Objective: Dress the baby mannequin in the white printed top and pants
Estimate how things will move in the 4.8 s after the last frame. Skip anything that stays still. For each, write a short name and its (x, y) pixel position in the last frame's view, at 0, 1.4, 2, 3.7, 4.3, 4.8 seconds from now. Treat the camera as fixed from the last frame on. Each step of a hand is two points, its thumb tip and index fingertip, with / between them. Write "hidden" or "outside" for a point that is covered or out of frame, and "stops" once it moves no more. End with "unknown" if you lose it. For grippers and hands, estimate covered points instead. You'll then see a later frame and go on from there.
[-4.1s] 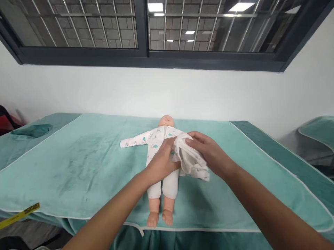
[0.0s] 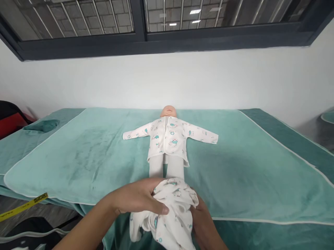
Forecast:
white printed baby pants: (172, 212) (161, 176) (159, 178) (161, 207) (159, 201) (154, 187)
left hand: (173, 217)/(186, 193) (158, 146)/(158, 145) (162, 156)/(160, 160) (142, 203)/(144, 197) (145, 188)/(142, 187) (147, 164)/(144, 162)
right hand: (179, 202)/(174, 189) (183, 160)/(179, 153) (168, 145)/(173, 146) (164, 182)/(161, 179) (160, 180)/(162, 175) (161, 175)/(162, 172)

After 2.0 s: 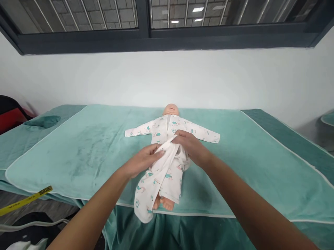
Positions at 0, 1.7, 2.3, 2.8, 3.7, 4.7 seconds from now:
white printed baby pants: (163, 176) (164, 204) (162, 198) (157, 184) (161, 172) (171, 168)
white printed baby top: (169, 127) (169, 127) (169, 127) (169, 127) (169, 127) (176, 127)
left hand: (166, 153)/(163, 158) (145, 200)/(147, 194) (148, 185)/(145, 184) (150, 161)/(147, 159) (152, 164)/(152, 155) (156, 156)/(159, 144)
right hand: (172, 143)/(177, 144) (167, 180)/(164, 176) (163, 177)/(165, 173) (164, 172)/(165, 170) (173, 154)/(169, 153) (182, 142)/(185, 137)

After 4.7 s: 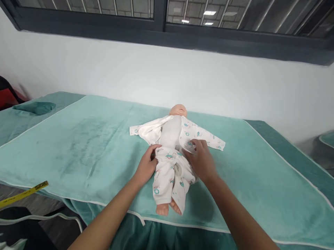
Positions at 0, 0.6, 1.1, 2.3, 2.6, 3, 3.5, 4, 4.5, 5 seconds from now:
white printed baby pants: (172, 175) (173, 175) (173, 179) (177, 170) (178, 170) (181, 165) (186, 168) (183, 170) (185, 172) (181, 169)
baby mannequin: (173, 146) (173, 146) (173, 146) (173, 146) (173, 146) (180, 146) (183, 147) (181, 147) stops
left hand: (157, 160)/(162, 148) (157, 146)/(158, 146) (161, 157)/(162, 162) (161, 148)/(161, 149) (162, 158)/(162, 153) (164, 150)/(160, 149) (170, 157)/(165, 156) (165, 149)/(164, 153) (192, 150)/(187, 151) (170, 145)/(166, 146)
right hand: (187, 148)/(190, 143) (198, 163)/(197, 163) (191, 164)/(196, 170) (193, 141)/(195, 148) (195, 145)/(192, 147) (195, 147)/(194, 145) (198, 146)/(199, 147) (198, 145)/(198, 144) (198, 144)/(197, 147) (199, 143)/(202, 150)

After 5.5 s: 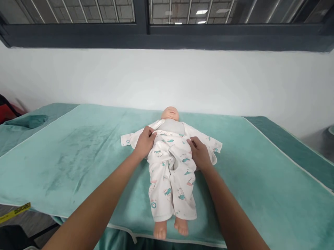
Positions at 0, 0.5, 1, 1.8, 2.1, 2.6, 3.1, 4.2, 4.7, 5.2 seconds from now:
left hand: (156, 133)/(155, 135) (155, 143)/(154, 142) (152, 156)/(158, 149) (158, 145)/(158, 139) (159, 141)/(160, 139) (153, 144)/(154, 138) (156, 138)/(160, 135) (157, 121)/(157, 124) (157, 123)/(159, 122) (157, 124)/(161, 123)
right hand: (187, 141)/(187, 144) (186, 140)/(187, 145) (186, 148)/(187, 148) (185, 148)/(188, 146) (185, 146)/(189, 142) (187, 142)/(186, 139) (185, 136)/(183, 137) (182, 122)/(184, 127) (181, 123)/(181, 123) (183, 126)/(178, 125)

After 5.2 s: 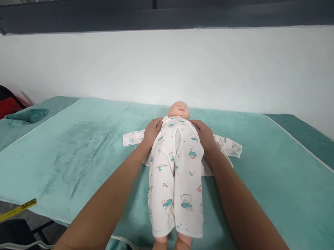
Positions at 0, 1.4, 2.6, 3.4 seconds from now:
left hand: (162, 123)/(167, 121) (155, 141)/(160, 139) (168, 147)/(170, 141) (165, 147)/(165, 133)
right hand: (194, 126)/(188, 124) (197, 152)/(188, 145) (191, 143)/(188, 137) (191, 142)/(187, 142)

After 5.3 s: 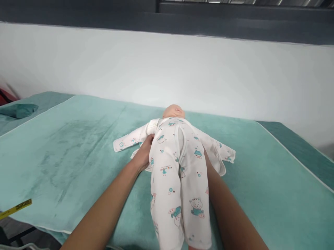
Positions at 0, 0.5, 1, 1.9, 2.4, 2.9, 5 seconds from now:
white printed baby pants: (179, 177) (175, 177) (174, 177) (177, 173) (178, 174) (179, 174) (174, 218)
white printed baby top: (206, 142) (207, 138) (208, 142) (209, 151) (209, 151) (209, 151) (169, 138)
baby mannequin: (177, 154) (176, 151) (175, 153) (176, 160) (177, 160) (177, 161) (173, 185)
left hand: (165, 143)/(164, 136) (160, 133)/(165, 139) (159, 135)/(164, 138) (166, 173)/(170, 159) unknown

